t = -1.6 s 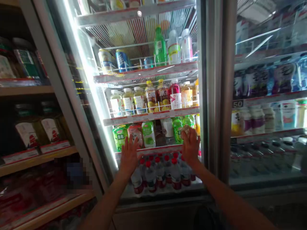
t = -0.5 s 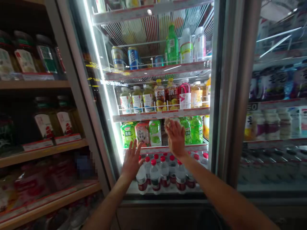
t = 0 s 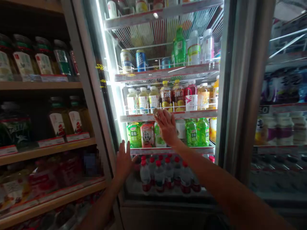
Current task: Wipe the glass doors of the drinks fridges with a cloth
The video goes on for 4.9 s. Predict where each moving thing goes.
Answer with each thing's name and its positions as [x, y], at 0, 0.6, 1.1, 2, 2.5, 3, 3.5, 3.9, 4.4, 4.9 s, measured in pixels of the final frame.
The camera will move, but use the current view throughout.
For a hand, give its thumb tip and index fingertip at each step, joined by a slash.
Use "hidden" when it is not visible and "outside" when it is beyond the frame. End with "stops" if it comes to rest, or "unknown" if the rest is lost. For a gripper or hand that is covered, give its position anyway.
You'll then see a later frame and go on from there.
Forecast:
crumpled beige cloth: [159, 114] [143, 123] [172, 96] [218, 75] [209, 73] [167, 100] [155, 106] [191, 86] [214, 85] [209, 86]
left hand: [135, 153]/[129, 141] [135, 149]/[129, 138] [149, 124]/[143, 110] [153, 119]/[146, 105] [154, 118]/[149, 102] unknown
right hand: [160, 128]/[153, 119] [147, 131]/[139, 125] [174, 108]/[165, 100] [208, 87]/[208, 74] [201, 87]/[199, 75] [171, 108]/[163, 101] [163, 112]/[154, 105] [188, 98]/[183, 87] [204, 97]/[205, 85] [199, 99]/[197, 86]

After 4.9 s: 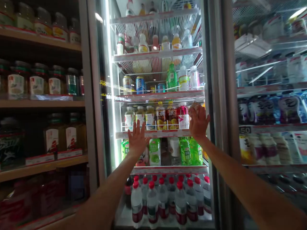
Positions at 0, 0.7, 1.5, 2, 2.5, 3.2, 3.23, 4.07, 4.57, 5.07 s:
crumpled beige cloth: [196, 109] [161, 122] [182, 116] [166, 118] [151, 125] [163, 113] [164, 113] [160, 115] [130, 114] [131, 110]
right hand: [189, 119]/[187, 109] [165, 130]/[158, 123] [182, 125]/[176, 118] [169, 126]/[162, 119] [157, 131]/[148, 124] [163, 123]/[164, 109] [165, 123]/[166, 109] [188, 123]/[187, 111] stops

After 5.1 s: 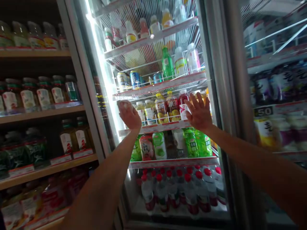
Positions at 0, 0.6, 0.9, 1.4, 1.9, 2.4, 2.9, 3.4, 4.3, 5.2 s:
crumpled beige cloth: [125, 107] [145, 102] [157, 105] [143, 108] [146, 116] [149, 111] [159, 108] [163, 107] [135, 109] [139, 118]
left hand: [136, 109]/[134, 99] [152, 109]/[152, 100] [161, 114]/[163, 105] [149, 115]/[149, 107] [151, 123]/[152, 114] [154, 120]/[156, 112] [162, 118]/[164, 111] [164, 120]/[169, 113] [143, 118]/[143, 110] [147, 125]/[146, 118]

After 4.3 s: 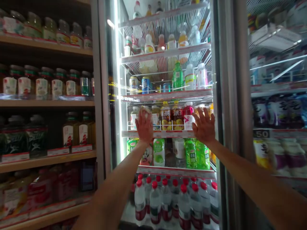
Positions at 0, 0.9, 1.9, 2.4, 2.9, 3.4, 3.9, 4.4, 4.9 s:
crumpled beige cloth: [144, 113] [146, 121] [159, 122] [162, 127] [157, 128] [159, 132] [158, 134] [158, 139] [161, 142]
left hand: [151, 122]/[152, 114] [152, 130]/[153, 123] [164, 131]/[165, 124] [165, 137]/[167, 130] [159, 138]/[162, 132] [160, 142]/[164, 137] [159, 144]/[163, 139] [158, 150]/[163, 145] [162, 152]/[167, 146]
right hand: [192, 123]/[191, 113] [193, 124]/[192, 113] [188, 131]/[184, 120] stops

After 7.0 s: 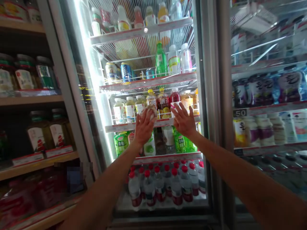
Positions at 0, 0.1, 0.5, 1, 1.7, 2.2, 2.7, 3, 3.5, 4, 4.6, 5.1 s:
crumpled beige cloth: [151, 113] [147, 112] [135, 110] [121, 114] [142, 138] [109, 137] [151, 123] [164, 116] [157, 124] [154, 133] [159, 134] [158, 142]
left hand: [151, 122]/[154, 116] [147, 122]/[151, 116] [141, 119]/[141, 112] [131, 121]/[131, 112] [145, 147]/[149, 141] [120, 142]/[116, 134] [145, 134]/[141, 123] [148, 141]/[138, 127] [148, 140]/[138, 127] [149, 143]/[139, 130] [148, 147]/[140, 132] [147, 150]/[140, 135]
right hand: [175, 119]/[170, 108] [174, 119]/[170, 108] [174, 119]/[170, 108] [174, 119]/[170, 108] [175, 119]/[170, 109] [175, 119]/[171, 109] [145, 139]/[140, 127] [164, 131]/[158, 124] [154, 135]/[149, 128] [151, 145]/[148, 139] [157, 146]/[151, 139] [155, 155]/[150, 144]

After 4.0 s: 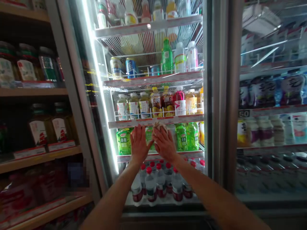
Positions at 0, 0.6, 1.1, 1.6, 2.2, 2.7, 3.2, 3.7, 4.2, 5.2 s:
crumpled beige cloth: [159, 130] [164, 131] [162, 139] [168, 143] [166, 150] [180, 153] [183, 139] [184, 135] [192, 126] [203, 115]
left hand: [153, 139]/[143, 126] [151, 143]/[144, 129] [150, 147]/[145, 131] [150, 153]/[145, 138] [149, 153]/[145, 138] [150, 153]/[145, 138] [149, 153]/[145, 138] [149, 152]/[146, 138] [149, 152]/[145, 138] [152, 134]/[145, 120]
right hand: [156, 142]/[152, 135] [161, 143]/[156, 136] [159, 152]/[154, 141] [165, 156]/[161, 146] [164, 162]/[159, 152] [177, 166]/[174, 153] [178, 151]/[176, 139] [178, 146]/[177, 134] [184, 135]/[185, 124] [192, 124]/[192, 116]

